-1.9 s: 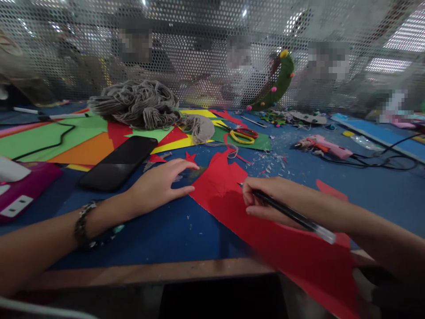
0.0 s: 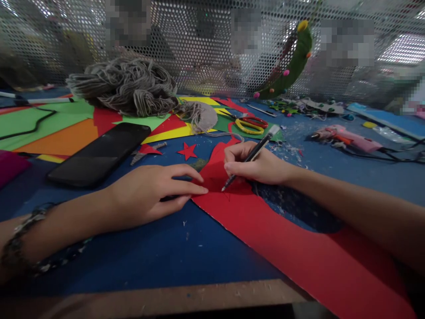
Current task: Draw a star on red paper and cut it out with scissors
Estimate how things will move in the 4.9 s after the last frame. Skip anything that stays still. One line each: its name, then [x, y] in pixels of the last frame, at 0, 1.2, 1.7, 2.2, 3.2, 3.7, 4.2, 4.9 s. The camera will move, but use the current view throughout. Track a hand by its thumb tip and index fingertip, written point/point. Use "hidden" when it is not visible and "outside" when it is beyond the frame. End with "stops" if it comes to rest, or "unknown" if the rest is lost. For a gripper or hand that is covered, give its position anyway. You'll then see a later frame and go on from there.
black pen with clear cap: [251, 157] [252, 163] [290, 149] [288, 183] [286, 179] [283, 175] [286, 178] [291, 186]
right hand: [222, 169]/[239, 171] [227, 180]/[246, 180] [243, 155]/[240, 160] [250, 182]/[263, 189] [250, 174]/[260, 179] [249, 173]/[256, 178] [249, 175]/[261, 183] [251, 188]/[265, 194]

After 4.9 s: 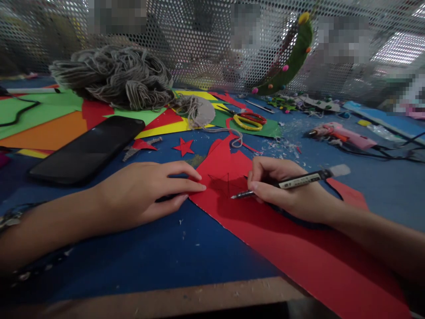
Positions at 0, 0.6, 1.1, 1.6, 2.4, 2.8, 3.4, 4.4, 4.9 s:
red paper sheet with cut-outs: [279, 237] [279, 237] [279, 237] [258, 220] [246, 200] [232, 186] [240, 191] [236, 185] [236, 185]
black pen with clear cap: [291, 183] [294, 172] [347, 222] [362, 285] [340, 226] [296, 202] [400, 121] [363, 185] [354, 193]
left hand: [184, 193]/[204, 192] [183, 193]/[203, 194] [188, 194]/[196, 191] [188, 183]/[193, 172] [181, 165]/[180, 177] [183, 177]/[175, 185] [190, 202]/[196, 194] [254, 256]/[268, 218] [255, 243]/[271, 218]
right hand: [250, 185]/[264, 191] [255, 171]/[267, 178] [284, 217]/[283, 200] [331, 290]/[309, 261] [328, 244]/[310, 228] [284, 222]/[269, 199] [359, 125]/[313, 138] [305, 179]/[315, 188] [295, 185]/[308, 196]

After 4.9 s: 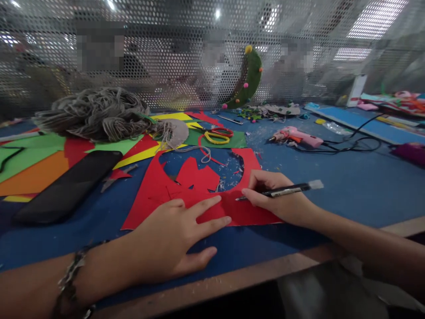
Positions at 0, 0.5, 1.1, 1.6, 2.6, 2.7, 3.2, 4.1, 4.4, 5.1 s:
black pen with clear cap: [280, 191] [289, 190] [303, 187] [304, 186] [294, 191] [294, 192] [294, 179] [290, 184] [294, 184] [305, 183]
left hand: [211, 246]/[228, 222] [210, 238]/[229, 219] [206, 237]/[230, 221] [205, 234]/[230, 220] stops
right hand: [242, 191]/[252, 198] [250, 189]/[261, 198] [267, 186]/[277, 195] [262, 181]/[271, 190] [252, 192]/[265, 199] [252, 195]/[266, 201] [257, 180]/[269, 189] [253, 180]/[263, 188] [256, 181]/[266, 189] [266, 188]/[281, 195]

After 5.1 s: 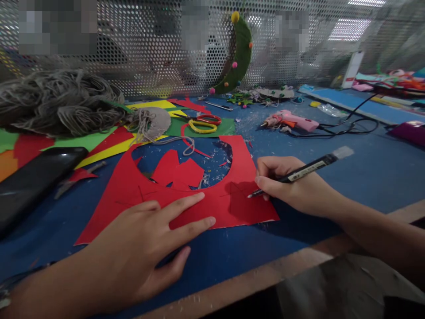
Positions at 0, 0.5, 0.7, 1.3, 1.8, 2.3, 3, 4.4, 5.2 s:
black pen with clear cap: [301, 173] [309, 163] [319, 168] [307, 182] [317, 195] [310, 192] [318, 198] [303, 216] [323, 204]
left hand: [181, 239]/[214, 221] [180, 238]/[213, 220] [181, 240]/[213, 221] [183, 246]/[213, 223] [180, 246]/[212, 224] [182, 247]/[212, 223] [181, 246]/[213, 222] [184, 248]/[214, 222] [184, 249]/[212, 222]
right hand: [256, 180]/[273, 188] [265, 168]/[279, 177] [266, 165]/[269, 168] [266, 179]/[254, 183] [257, 185]/[270, 190] [256, 182]/[272, 191] [264, 182]/[279, 194] [250, 197]/[261, 217] [269, 187]/[280, 207]

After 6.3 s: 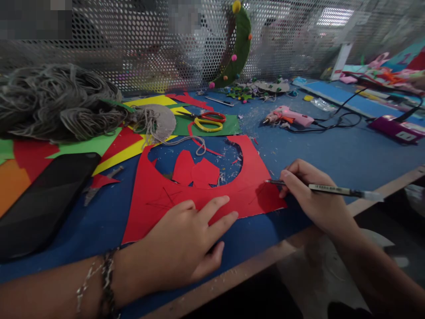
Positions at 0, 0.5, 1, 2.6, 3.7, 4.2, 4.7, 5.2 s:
red paper sheet with cut-outs: [203, 193] [203, 193] [203, 193] [214, 208] [203, 190] [192, 187] [188, 183] [188, 183]
black pen with clear cap: [324, 189] [325, 190] [328, 190] [241, 144] [279, 163] [257, 183] [262, 217] [260, 222]
left hand: [217, 237]/[236, 214] [218, 237]/[236, 215] [218, 238]/[236, 214] [175, 192]/[181, 180] [161, 172]/[183, 168] [167, 220]/[188, 208] [175, 253]/[194, 217] [176, 250]/[193, 216]
right hand: [282, 173]/[287, 185] [283, 174]/[290, 184] [283, 175]/[291, 187] [233, 150]/[233, 142] [263, 153]/[268, 150] [217, 186]/[205, 191] [219, 212]/[227, 213] [218, 212]/[226, 212]

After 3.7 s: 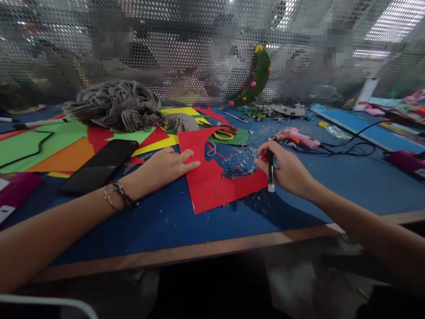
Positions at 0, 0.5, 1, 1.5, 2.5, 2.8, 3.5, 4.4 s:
red paper sheet with cut-outs: [207, 180] [198, 174] [196, 170] stops
black pen with clear cap: [270, 168] [247, 178] [246, 202] [245, 207] [236, 168] [236, 168] [236, 171] [235, 179]
left hand: [179, 159]/[195, 162] [176, 194]/[192, 192] [177, 220]/[195, 199] [178, 217]/[195, 198] [177, 212]/[195, 199] [177, 211]/[196, 199] stops
right hand: [259, 160]/[263, 157] [217, 175]/[208, 178] [215, 197]/[221, 198] [215, 198]/[220, 198] [213, 168]/[219, 171] [214, 168]/[220, 172] [213, 171]/[220, 176] [212, 184]/[218, 187]

